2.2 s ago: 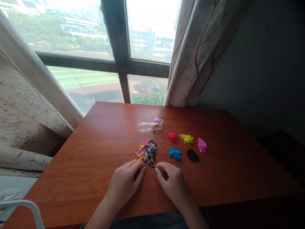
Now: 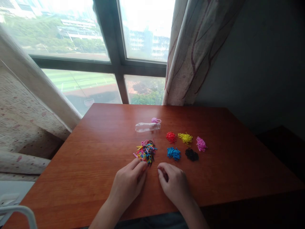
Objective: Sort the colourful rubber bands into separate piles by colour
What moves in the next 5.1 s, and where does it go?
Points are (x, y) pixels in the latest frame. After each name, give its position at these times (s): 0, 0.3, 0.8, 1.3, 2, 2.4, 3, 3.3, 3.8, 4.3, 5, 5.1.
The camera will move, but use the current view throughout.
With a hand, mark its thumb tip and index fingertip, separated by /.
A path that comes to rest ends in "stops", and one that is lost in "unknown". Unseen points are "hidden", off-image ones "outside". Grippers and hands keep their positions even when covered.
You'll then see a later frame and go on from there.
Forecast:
blue rubber band: hidden hidden (147, 163) (146, 163) (170, 151) hidden hidden hidden hidden hidden hidden hidden
black rubber band: hidden hidden hidden hidden hidden hidden hidden hidden (155, 157) (157, 158) (195, 155) hidden
left hand: (144, 169)/(147, 168) (147, 167)/(150, 167) (142, 168)/(146, 164) (142, 166)/(144, 166) (166, 153)/(168, 154) (167, 154)/(167, 155) (137, 169)/(138, 171) (138, 171)/(140, 170) stops
right hand: (162, 171)/(158, 172) (163, 174)/(161, 177) (161, 172)/(161, 176) (162, 172)/(159, 174) (164, 173)/(162, 177) (164, 172)/(161, 176) (162, 170)/(159, 173) (157, 166)/(154, 167) (157, 161)/(157, 160) (160, 162)/(158, 166) (197, 157)/(197, 159) (197, 158)/(197, 160)

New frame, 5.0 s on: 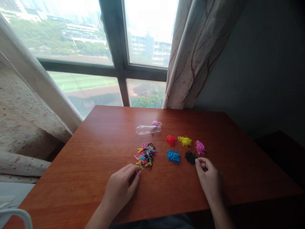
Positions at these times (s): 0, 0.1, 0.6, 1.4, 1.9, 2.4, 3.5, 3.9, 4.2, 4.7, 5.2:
yellow rubber band: hidden hidden (142, 168) (142, 168) (142, 168) (142, 168) (147, 176) (177, 152) (189, 139) hidden hidden
left hand: (139, 173)/(141, 173) (139, 173)/(141, 173) (139, 173)/(141, 173) (137, 170)/(140, 163) (137, 171)/(140, 167) (138, 172)/(141, 167) (141, 177)/(143, 179) (141, 175)/(144, 175) (141, 175)/(143, 176) (140, 175)/(144, 175) (140, 174)/(142, 172)
right hand: (197, 160)/(197, 163) (197, 161)/(197, 163) (180, 166)/(178, 169) (163, 172)/(161, 176) (163, 172)/(161, 176) (163, 172)/(161, 176) (151, 178)/(148, 180) (181, 157)/(178, 157) (191, 140)/(190, 141) (190, 143)/(188, 143) (170, 171)/(167, 172)

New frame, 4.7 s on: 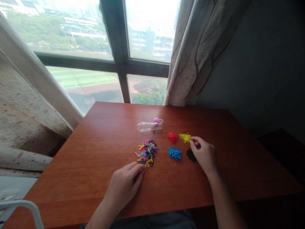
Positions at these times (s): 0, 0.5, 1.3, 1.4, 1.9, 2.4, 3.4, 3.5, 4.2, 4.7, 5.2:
yellow rubber band: (147, 165) (147, 165) (147, 165) (148, 167) (162, 154) (188, 132) hidden hidden hidden hidden hidden
black rubber band: hidden hidden hidden hidden hidden hidden hidden hidden (152, 163) (171, 164) (197, 155)
left hand: (142, 172)/(145, 172) (142, 171)/(143, 168) (142, 169)/(143, 169) (142, 169)/(143, 169) (155, 156)/(155, 157) (183, 133)/(184, 134) (141, 160)/(143, 158) (140, 163)/(142, 162) (142, 165)/(145, 163) stops
right hand: (192, 141)/(190, 141) (172, 168)/(168, 169) (166, 169)/(162, 170) (165, 169)/(161, 170) (165, 169)/(161, 170) (166, 169)/(161, 170) (162, 170)/(161, 173) (157, 170)/(159, 173) (156, 168)/(155, 172) (174, 166)/(173, 170) (199, 157)/(199, 158)

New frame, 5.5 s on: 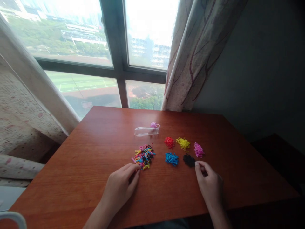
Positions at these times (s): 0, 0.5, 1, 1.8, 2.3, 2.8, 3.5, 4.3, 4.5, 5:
left hand: (138, 172)/(141, 171) (137, 172)/(141, 170) (135, 167)/(137, 166) (138, 166)/(140, 164) (139, 168)/(139, 169) (139, 170)/(141, 170) (137, 169)/(139, 167) (136, 173)/(138, 174) (137, 176)/(139, 176) (135, 174)/(139, 173)
right hand: (197, 164)/(196, 166) (167, 172)/(164, 176) (161, 173)/(159, 178) stops

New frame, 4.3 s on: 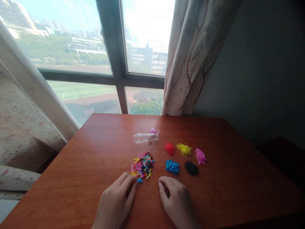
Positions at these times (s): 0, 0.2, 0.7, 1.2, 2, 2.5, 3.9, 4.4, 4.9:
left hand: (135, 184)/(137, 184) (135, 187)/(138, 188) (134, 185)/(138, 183) (136, 182)/(139, 183) (134, 183)/(140, 181) (136, 179)/(138, 179) (142, 174)/(143, 174) (136, 186)/(138, 186) (136, 185)/(138, 186)
right hand: (163, 184)/(158, 187) (163, 184)/(159, 186) (163, 184)/(159, 186) (163, 184)/(159, 187) (163, 184)/(159, 187) (163, 184)/(159, 187) (163, 184)/(158, 186) (159, 183)/(156, 185) (154, 178)/(152, 179)

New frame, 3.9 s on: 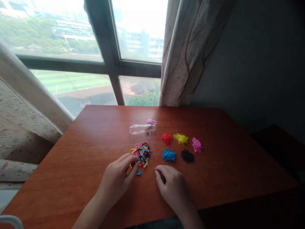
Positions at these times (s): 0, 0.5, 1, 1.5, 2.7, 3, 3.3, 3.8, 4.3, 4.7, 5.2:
yellow rubber band: (147, 161) (147, 161) (147, 161) (148, 161) (184, 139) hidden hidden hidden hidden hidden hidden
blue rubber band: (139, 172) (139, 172) (139, 172) (139, 172) (139, 172) (139, 172) (139, 172) (139, 172) (137, 172) (138, 172) (152, 163)
left hand: (138, 164)/(140, 163) (133, 175)/(135, 175) (133, 174)/(135, 175) (133, 174)/(136, 174) (132, 174)/(135, 174) (132, 174)/(135, 174) (133, 176)/(137, 176) (134, 175)/(135, 177) (133, 178)/(137, 178) (132, 175)/(133, 178) (147, 165)/(149, 166)
right hand: (159, 171)/(155, 174) (156, 170)/(153, 172) (151, 166)/(149, 167) (152, 166)/(150, 167) (189, 140)/(187, 141) (177, 151)/(176, 152) (157, 170)/(154, 173) (149, 176)/(145, 178) (144, 176)/(141, 178) (149, 175)/(145, 175) (153, 175)/(150, 178)

